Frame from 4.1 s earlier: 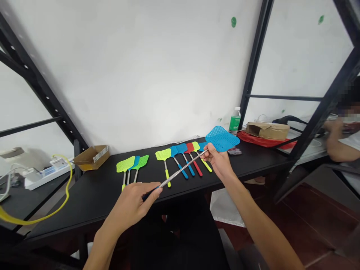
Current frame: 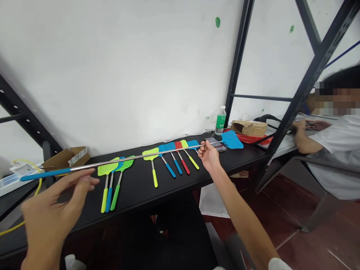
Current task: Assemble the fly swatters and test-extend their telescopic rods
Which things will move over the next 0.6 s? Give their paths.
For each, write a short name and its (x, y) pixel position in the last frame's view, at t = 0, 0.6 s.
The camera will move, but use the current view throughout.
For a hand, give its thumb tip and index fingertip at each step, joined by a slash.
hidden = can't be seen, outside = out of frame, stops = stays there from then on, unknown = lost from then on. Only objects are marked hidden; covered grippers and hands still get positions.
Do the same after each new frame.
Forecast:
left hand: (91, 178)/(93, 167) (91, 171)/(96, 181)

